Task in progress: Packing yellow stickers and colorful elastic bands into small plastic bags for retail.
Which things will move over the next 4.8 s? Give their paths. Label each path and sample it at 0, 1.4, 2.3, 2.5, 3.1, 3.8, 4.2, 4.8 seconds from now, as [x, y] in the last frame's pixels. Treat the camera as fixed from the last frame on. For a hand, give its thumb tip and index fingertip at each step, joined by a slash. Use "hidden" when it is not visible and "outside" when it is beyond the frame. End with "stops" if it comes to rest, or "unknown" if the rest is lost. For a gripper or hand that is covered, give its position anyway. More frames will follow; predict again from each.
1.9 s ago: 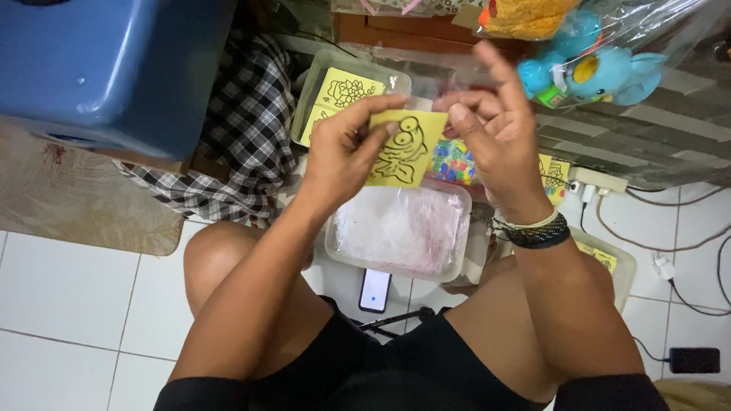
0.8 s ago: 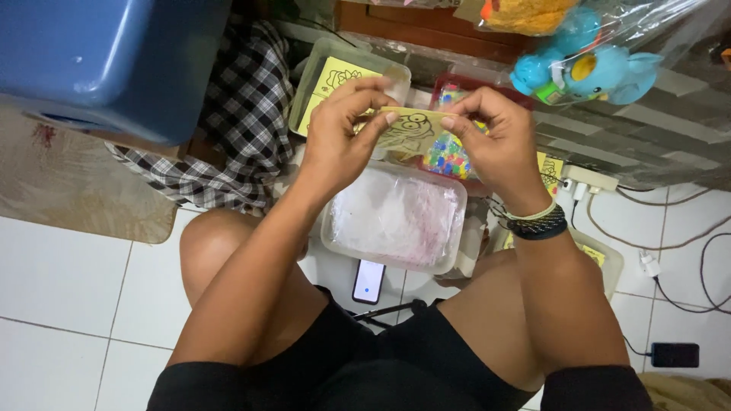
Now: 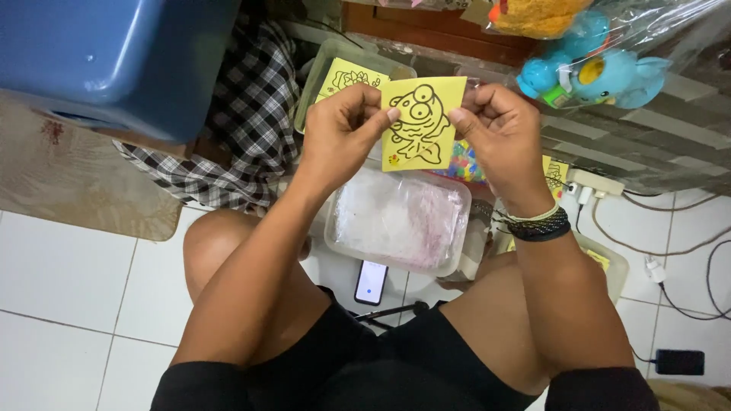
yellow fish sticker in clear bag: [419, 123] [612, 150] [452, 129] [449, 126] [415, 157] [381, 132] [373, 126] [395, 141]
left hand: [389, 113]/[385, 112] [361, 218]/[365, 191] [415, 159]/[421, 148] [414, 161]/[421, 150] [409, 132]/[418, 128] [378, 104]/[373, 107] [372, 98]/[370, 101] [396, 118]/[388, 118]
right hand: [453, 110]/[460, 108] [670, 148]/[668, 135] [479, 116]/[477, 97] [482, 107]/[484, 93] [441, 115]/[453, 103] [440, 156]/[437, 145] [492, 102]/[497, 86] [497, 113]/[498, 71]

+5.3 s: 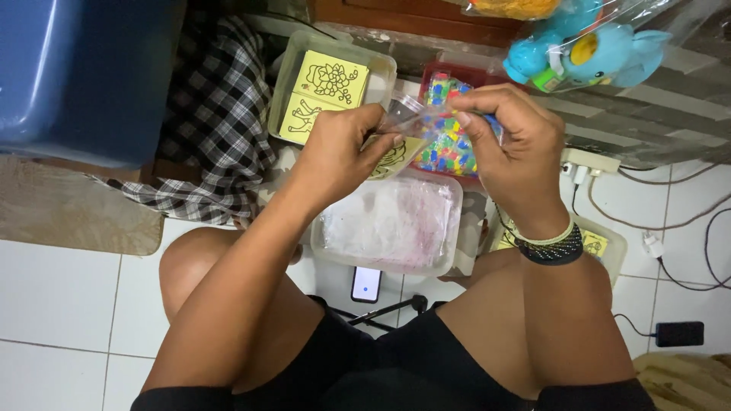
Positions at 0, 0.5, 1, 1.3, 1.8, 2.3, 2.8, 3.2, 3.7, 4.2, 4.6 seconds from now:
yellow fish sticker in clear bag: [395, 155] [394, 164] [389, 162] [385, 152] [390, 143] [401, 148] [415, 146] [408, 138] [395, 126] stops
packet of colorful elastic bands: [448, 116] [427, 139] [414, 144] [419, 137] [424, 137] [415, 134] [407, 157] [402, 173] [389, 165] [381, 153] [387, 159]
left hand: [391, 141]/[380, 140] [397, 148]/[396, 147] [402, 135]/[407, 143] [392, 118]/[404, 123] [388, 117]/[404, 114] [394, 119]/[406, 116] [393, 128]/[401, 123] [391, 126]/[363, 37] [382, 112]/[389, 71] [383, 115]/[392, 94] [381, 110]/[373, 114]
right hand: [459, 119]/[454, 106] [434, 153]/[421, 136] [423, 145]/[422, 114] [444, 122]/[464, 66] [445, 115]/[432, 123] [444, 116]/[426, 117] [466, 96]/[458, 95] [460, 99]/[454, 108] [450, 107]/[511, 25] [442, 119]/[439, 103] [446, 111]/[455, 110]

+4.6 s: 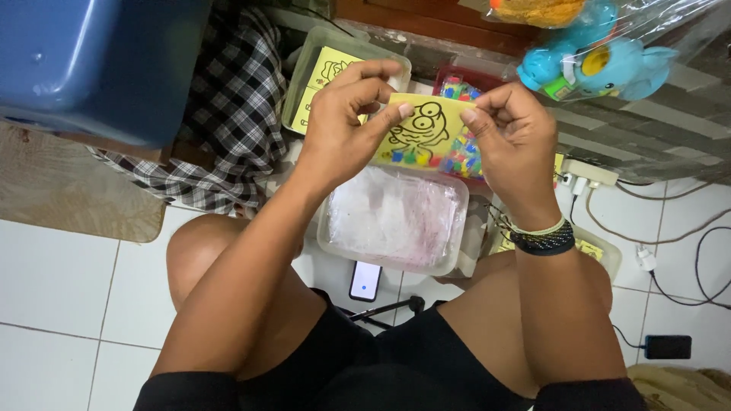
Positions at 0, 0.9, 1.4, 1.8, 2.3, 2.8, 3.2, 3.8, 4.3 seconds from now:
yellow fish sticker in clear bag: [420, 130] [450, 115] [651, 132] [635, 265] [582, 287] [596, 255] hidden hidden hidden
small clear plastic bag: hidden hidden hidden hidden hidden [364, 202] [379, 170] [386, 114] [391, 121]
packet of colorful elastic bands: [410, 158] [468, 152] [658, 194] [622, 287] [571, 300] [588, 270] hidden hidden hidden
left hand: [403, 110]/[394, 113] [414, 135]/[412, 133] [350, 218]/[366, 188] [364, 215]/[374, 193] [352, 209]/[357, 200] [357, 208]/[354, 210] [371, 169]/[355, 169] [351, 128]/[341, 131] [362, 155]/[354, 45]
right hand: [466, 114]/[475, 114] [479, 106]/[485, 98] [618, 102]/[633, 101] [626, 268]/[637, 266] [584, 290]/[588, 294] [506, 262]/[508, 261] [579, 237]/[555, 201] [409, 112]/[411, 78] [393, 121]/[401, 81]

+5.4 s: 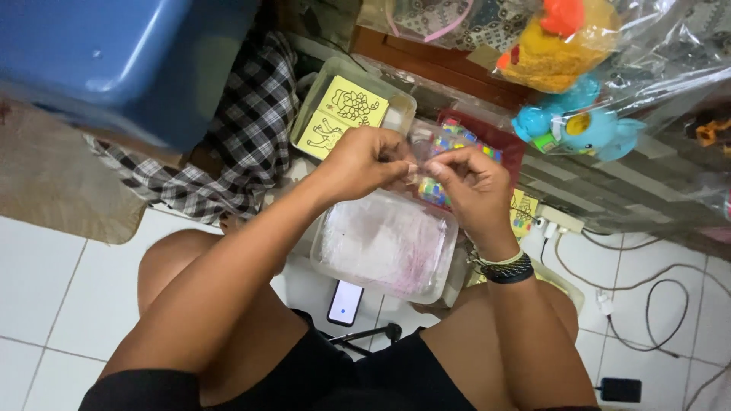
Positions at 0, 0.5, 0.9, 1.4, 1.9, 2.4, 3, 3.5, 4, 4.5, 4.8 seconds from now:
yellow flower sticker: [353, 104] [353, 104] [382, 109] [432, 118] [505, 131] [493, 117] [453, 133] [437, 140] [383, 177] [406, 163] [389, 139]
small clear plastic bag: [418, 166] [356, 110] [338, 110] [337, 115] [391, 132] [424, 167] [410, 174] [418, 165] [392, 171] [414, 157] [401, 123]
left hand: [405, 170]/[409, 170] [338, 78]/[329, 82] [327, 76]/[323, 79] [329, 72]/[325, 72] [386, 130]/[376, 132] [410, 166]/[408, 163] [406, 167]/[405, 168] [403, 163]/[403, 161] [399, 159]/[403, 151] [402, 168]/[402, 159] [384, 137]/[369, 140]
right hand: [430, 167]/[434, 160] [390, 176]/[384, 162] [354, 124]/[350, 112] [423, 132]/[423, 124] [537, 147]/[556, 133] [525, 136]/[548, 134] [492, 141]/[509, 109] [468, 139]/[488, 112] [411, 181]/[416, 155] [426, 165]/[434, 166] [502, 129]/[499, 126]

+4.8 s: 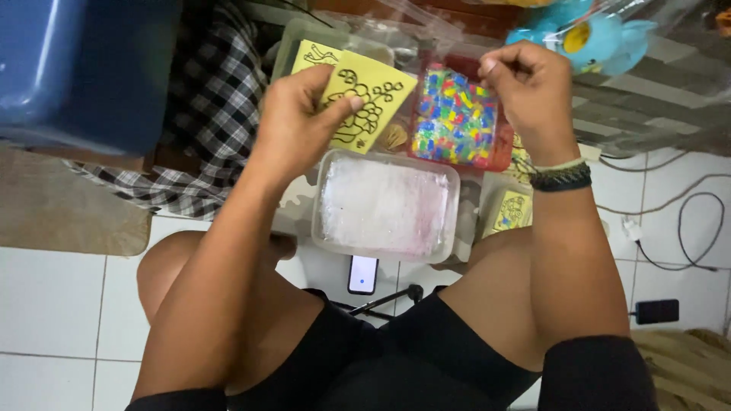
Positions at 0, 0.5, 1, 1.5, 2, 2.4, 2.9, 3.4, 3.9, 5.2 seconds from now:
yellow flower sticker: [363, 103] [360, 98] [363, 95] [371, 94] [415, 119] [415, 128] [408, 122] [371, 98] [365, 83] [363, 83]
small clear plastic bag: [371, 82] [370, 74] [377, 76] [384, 74] [429, 106] [429, 117] [417, 102] [381, 69] [374, 54] [371, 53]
packet of colorful elastic bands: hidden hidden hidden [487, 116] [526, 78] [476, 109] [433, 130] [386, 122] [378, 110] [385, 110]
left hand: [355, 102]/[339, 109] [348, 98]/[343, 96] [353, 95]/[350, 89] [362, 94]/[360, 87] [400, 119]/[401, 105] [404, 129]/[401, 118] [400, 121]/[397, 120] [365, 94]/[363, 92] [356, 80]/[358, 71] [358, 77]/[352, 74]
right hand: [488, 66]/[485, 64] [451, 140]/[448, 117] [455, 146]/[461, 118] [489, 108]/[485, 104] [549, 80]/[580, 68] [487, 105]/[488, 94] [542, 66]/[558, 32] [454, 115]/[450, 109] [475, 120]/[474, 121] [402, 158]/[403, 151]

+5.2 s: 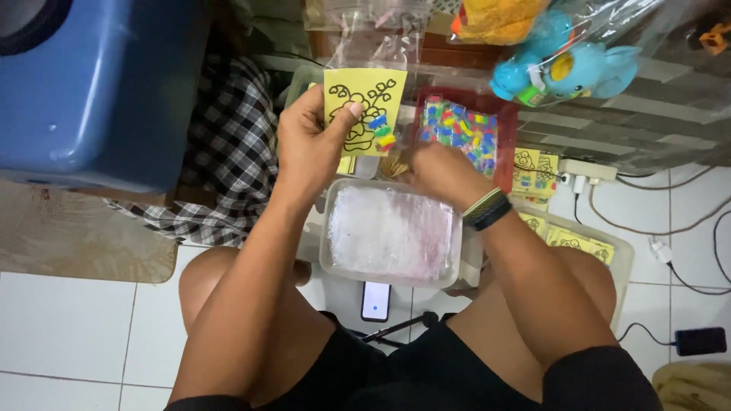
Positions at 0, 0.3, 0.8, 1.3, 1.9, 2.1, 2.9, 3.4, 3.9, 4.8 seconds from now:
yellow flower sticker: [362, 112] [354, 109] [347, 108] [380, 109] [419, 148] [408, 150] [424, 128] [425, 132] [402, 137] [403, 139]
small clear plastic bag: [367, 87] [359, 83] [350, 81] [389, 97] [427, 131] [420, 136] [426, 114] [432, 109] [403, 113] [403, 135]
packet of colorful elastic bands: [383, 134] [371, 130] [362, 129] [376, 127] [415, 160] [415, 166] [421, 159] [426, 155] [410, 157] [410, 153]
thin wooden stick: hidden hidden hidden [483, 95] [433, 118] [416, 125] hidden hidden hidden hidden
left hand: [357, 107]/[352, 105] [347, 106]/[342, 100] [339, 105]/[341, 99] [365, 113]/[362, 93] [403, 148]/[402, 136] [403, 148]/[400, 140] [408, 142]/[391, 83] [410, 143]/[390, 60] [384, 123]/[388, 94] [390, 123]/[392, 112]
right hand: [406, 177]/[407, 171] [403, 192]/[400, 179] [411, 175]/[396, 181] [507, 85]/[522, 75] [449, 126]/[447, 103] [428, 125]/[426, 112] [458, 95]/[441, 99] [470, 80]/[456, 89] [444, 114]/[460, 43] [432, 117]/[436, 112]

